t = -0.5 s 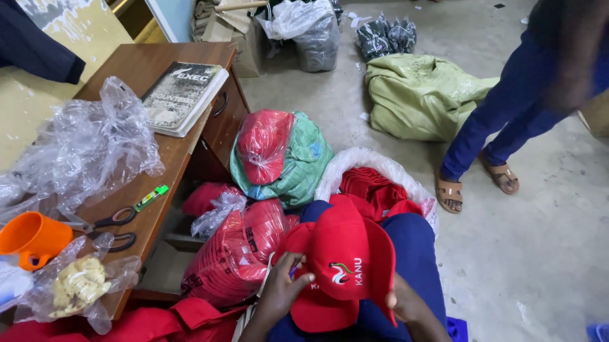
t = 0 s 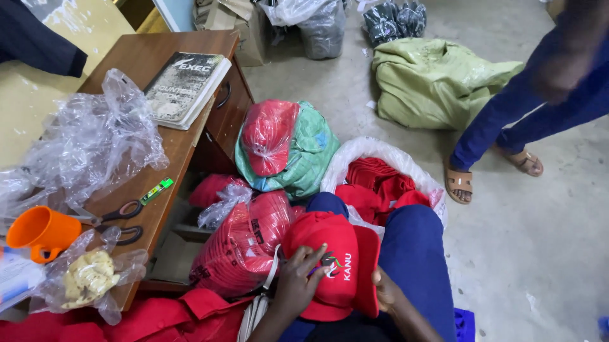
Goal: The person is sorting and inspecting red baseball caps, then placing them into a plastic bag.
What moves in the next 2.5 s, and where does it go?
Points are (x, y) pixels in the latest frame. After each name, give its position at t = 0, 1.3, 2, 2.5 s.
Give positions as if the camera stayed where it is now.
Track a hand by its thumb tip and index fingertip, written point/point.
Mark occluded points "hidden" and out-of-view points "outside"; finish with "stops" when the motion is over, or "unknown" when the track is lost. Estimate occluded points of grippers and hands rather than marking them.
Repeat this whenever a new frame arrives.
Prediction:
left hand: (326, 270)/(326, 247) (313, 276)/(318, 265) (313, 274)/(317, 262) (320, 283)/(325, 269)
right hand: (377, 275)/(353, 257) (370, 286)/(345, 258) (368, 282)/(345, 257) (370, 273)/(349, 254)

